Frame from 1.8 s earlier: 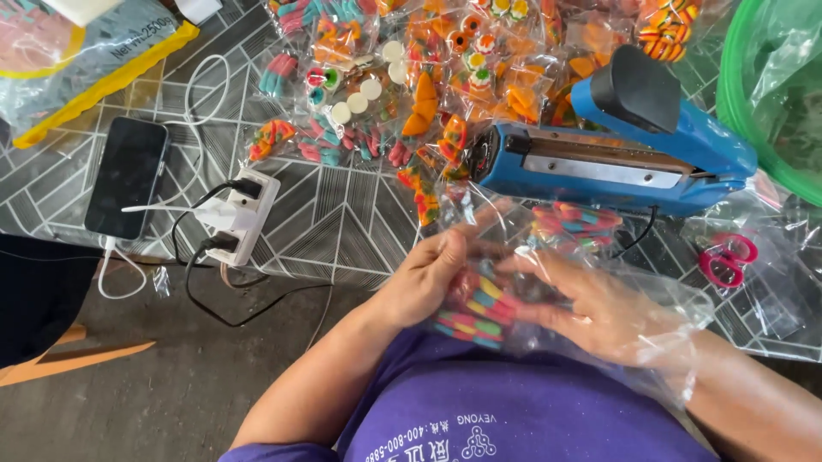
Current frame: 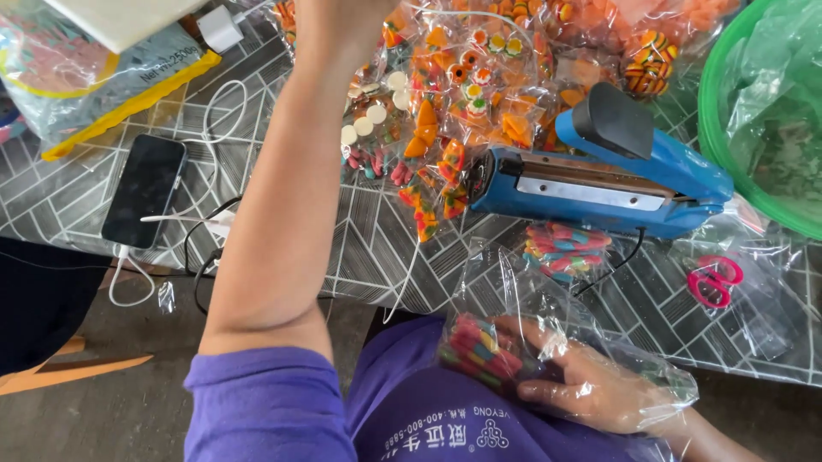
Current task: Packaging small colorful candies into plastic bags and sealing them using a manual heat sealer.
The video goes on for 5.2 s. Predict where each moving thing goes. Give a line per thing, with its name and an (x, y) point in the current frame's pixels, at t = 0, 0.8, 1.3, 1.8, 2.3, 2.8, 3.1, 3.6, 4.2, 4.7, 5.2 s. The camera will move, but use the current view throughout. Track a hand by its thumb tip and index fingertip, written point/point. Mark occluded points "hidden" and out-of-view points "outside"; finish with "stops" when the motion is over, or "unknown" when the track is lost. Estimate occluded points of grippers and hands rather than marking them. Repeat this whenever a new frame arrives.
clear plastic bag of gummy worms: (533, 353) (534, 339) (556, 302) (546, 303) (560, 304) (557, 298) (559, 295) (556, 297) (549, 301) (546, 277) (545, 282)
left hand: (425, 9)/outside (496, 367)/(483, 314) (499, 308)/(504, 285) (467, 288)/(488, 276) (470, 297)/(487, 285) (495, 321)/(500, 269) (494, 308)/(498, 267) (496, 298)/(496, 275) (496, 290)/(503, 265) (490, 247)/(499, 236) (487, 272)/(492, 240)
right hand: (518, 388)/(497, 321) (510, 375)/(497, 307) (547, 301)/(537, 256) (544, 302)/(539, 271) (539, 292)/(542, 277) (527, 305)/(531, 258) (530, 290)/(545, 238) (528, 291)/(551, 253) (518, 291)/(536, 259) (534, 306)/(533, 295) (540, 298)/(544, 290)

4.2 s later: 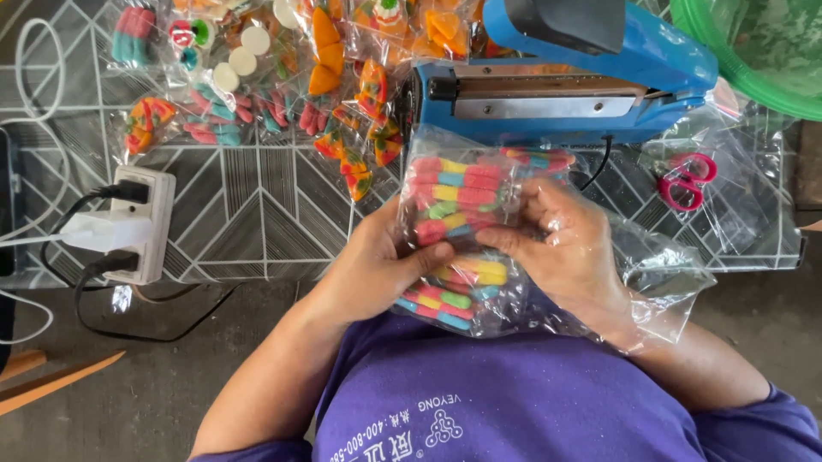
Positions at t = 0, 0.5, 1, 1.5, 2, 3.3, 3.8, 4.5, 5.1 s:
clear plastic bag of gummy worms: (514, 244) (506, 219) (506, 226) (501, 221) (507, 233) (294, 151) (290, 152) (299, 153) (299, 164)
handful of colorful gummy worms: (534, 163) (534, 163) (534, 163) (534, 163) (534, 163) (520, 184) (523, 180) (500, 189) (497, 189)
left hand: (450, 245)/(455, 209) (432, 198)/(442, 179) (435, 227)/(436, 183) (414, 230)/(410, 185) (416, 237)/(413, 178) (205, 205)/(209, 175) (201, 205)/(206, 174) (209, 208)/(216, 179) (215, 209)/(212, 177)
right hand: (477, 236)/(494, 194) (497, 252)/(495, 238) (502, 245)/(506, 235) (507, 273)/(510, 263) (479, 288)/(461, 269) (520, 194)/(532, 154) (537, 181)/(550, 146) (497, 216)/(498, 173) (514, 198)/(495, 160)

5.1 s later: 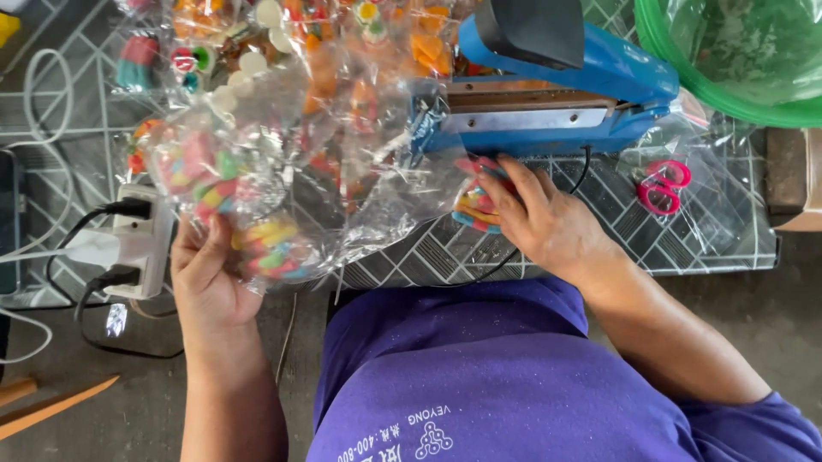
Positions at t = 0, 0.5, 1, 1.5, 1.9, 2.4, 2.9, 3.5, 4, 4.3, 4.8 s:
clear plastic bag of gummy worms: (295, 180) (340, 213) (425, 257) (455, 253) (485, 257) (495, 251) (490, 248) (498, 253) (487, 252) (358, 203) (338, 210)
handful of colorful gummy worms: (482, 195) (561, 224) (496, 292) (481, 282) (480, 256) (460, 263) (459, 255) (447, 244) hidden hidden hidden
left hand: (215, 223)/(212, 194) (262, 233)/(261, 205) (345, 255)/(351, 221) (358, 232)/(382, 189) (398, 249)/(410, 194) (434, 281)/(425, 190) (425, 276)/(412, 195) (424, 288)/(422, 195) (416, 258)/(419, 189) (277, 220)/(283, 183) (232, 224)/(262, 204)
right hand: (500, 205)/(480, 169) (592, 245)/(598, 201) (543, 293)/(506, 253) (495, 327)/(463, 252) (506, 297)/(474, 231) (489, 278)/(461, 236) (509, 299)/(499, 206) (502, 251)/(496, 194) (489, 253)/(484, 219) (586, 215)/(581, 196) (515, 239)/(518, 221)

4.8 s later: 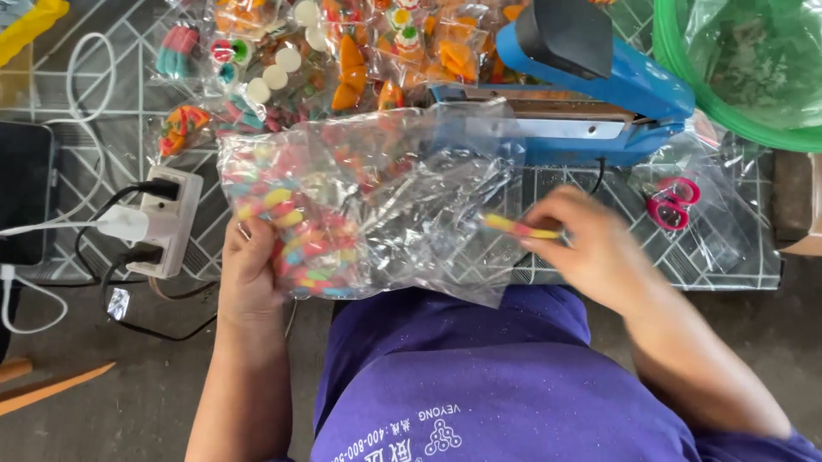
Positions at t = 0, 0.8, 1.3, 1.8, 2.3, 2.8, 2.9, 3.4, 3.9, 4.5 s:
clear plastic bag of gummy worms: (360, 205) (494, 271) (486, 268) (479, 266) (488, 192) (515, 227) (533, 237) (512, 233) (404, 121) outside
small bunch of yellow-red gummy worms: (520, 228) (479, 225) (444, 213) hidden hidden hidden hidden hidden hidden hidden
left hand: (259, 211)/(287, 195) (402, 251)/(421, 208) (414, 249)/(415, 197) (398, 248)/(399, 202) (383, 238)/(398, 247) (445, 321)/(424, 265) (446, 302)/(452, 286) (422, 269)/(447, 267) (304, 186)/(330, 205) outside
right hand: (529, 245)/(534, 227) (510, 253)/(504, 208) (475, 284)/(474, 258) (493, 327)/(473, 234) (531, 267)/(505, 215) (568, 252)/(544, 236) (590, 277)/(582, 217) (677, 200)/(649, 194) (488, 211)/(477, 168) (473, 267)/(460, 262)

